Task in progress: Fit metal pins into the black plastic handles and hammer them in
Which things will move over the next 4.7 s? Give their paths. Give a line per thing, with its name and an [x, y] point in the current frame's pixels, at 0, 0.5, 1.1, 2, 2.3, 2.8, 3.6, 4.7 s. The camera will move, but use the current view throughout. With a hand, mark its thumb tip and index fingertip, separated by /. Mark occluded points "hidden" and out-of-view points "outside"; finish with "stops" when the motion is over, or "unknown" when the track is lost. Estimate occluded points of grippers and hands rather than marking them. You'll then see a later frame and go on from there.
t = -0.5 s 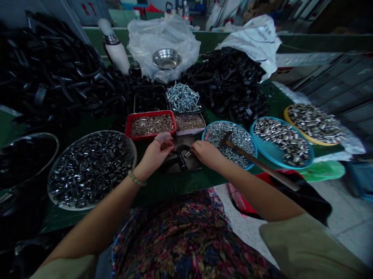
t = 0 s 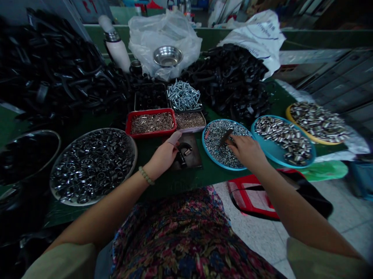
hammer with wooden handle: [244, 153] [221, 159] [207, 157] [234, 157] [243, 157] [243, 157] [243, 157] [201, 146]
left hand: [176, 150]/[182, 135] [179, 156]/[183, 151] [175, 161]/[180, 150] [184, 117]/[184, 120] [188, 118]/[188, 121] [188, 114]/[190, 113] [178, 151]/[178, 153] [175, 162]/[180, 154]
right hand: [229, 145]/[229, 137] [215, 153]/[209, 145] [204, 151]/[200, 144] [190, 121]/[189, 120] [194, 123]/[190, 122] [183, 140]/[181, 140] [184, 145]/[181, 142] [200, 150]/[194, 138]

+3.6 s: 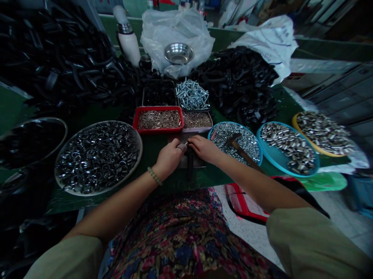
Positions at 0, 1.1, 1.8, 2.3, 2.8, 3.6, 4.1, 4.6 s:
hammer with wooden handle: [249, 160] [207, 146] [199, 158] [225, 151] [226, 154] [205, 160] [220, 161] [236, 163]
left hand: [184, 150]/[183, 152] [180, 161]/[185, 153] [185, 121]/[186, 122] [195, 116]/[196, 116] [188, 151]/[188, 150] [175, 169]/[179, 161] [72, 124]/[74, 124] [70, 118]/[57, 128]
right hand: [190, 145]/[186, 141] [207, 150]/[202, 139] [204, 163]/[198, 151] [224, 156]/[220, 146] [223, 157]/[219, 148] [207, 166]/[201, 151] unknown

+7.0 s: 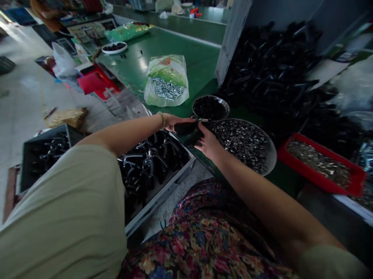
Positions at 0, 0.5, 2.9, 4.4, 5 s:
black plastic lever handle assembly: [189, 131] [119, 185] hidden hidden hidden
small black clamp ring: hidden hidden hidden outside [330, 222]
left hand: [193, 121]/[192, 131] [125, 177]/[134, 177] [286, 141]/[283, 135] outside [333, 228]/[338, 213]
right hand: [199, 124]/[196, 127] [130, 177]/[136, 166] outside [368, 241]/[370, 233] [348, 236]/[339, 228]

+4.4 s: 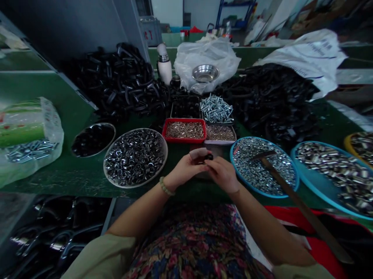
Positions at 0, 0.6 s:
small black clamp ring: [207, 157] [193, 170]
left hand: [209, 168]/[207, 153] [195, 173]/[195, 160]
right hand: [205, 167]/[204, 162] [199, 173]/[199, 169]

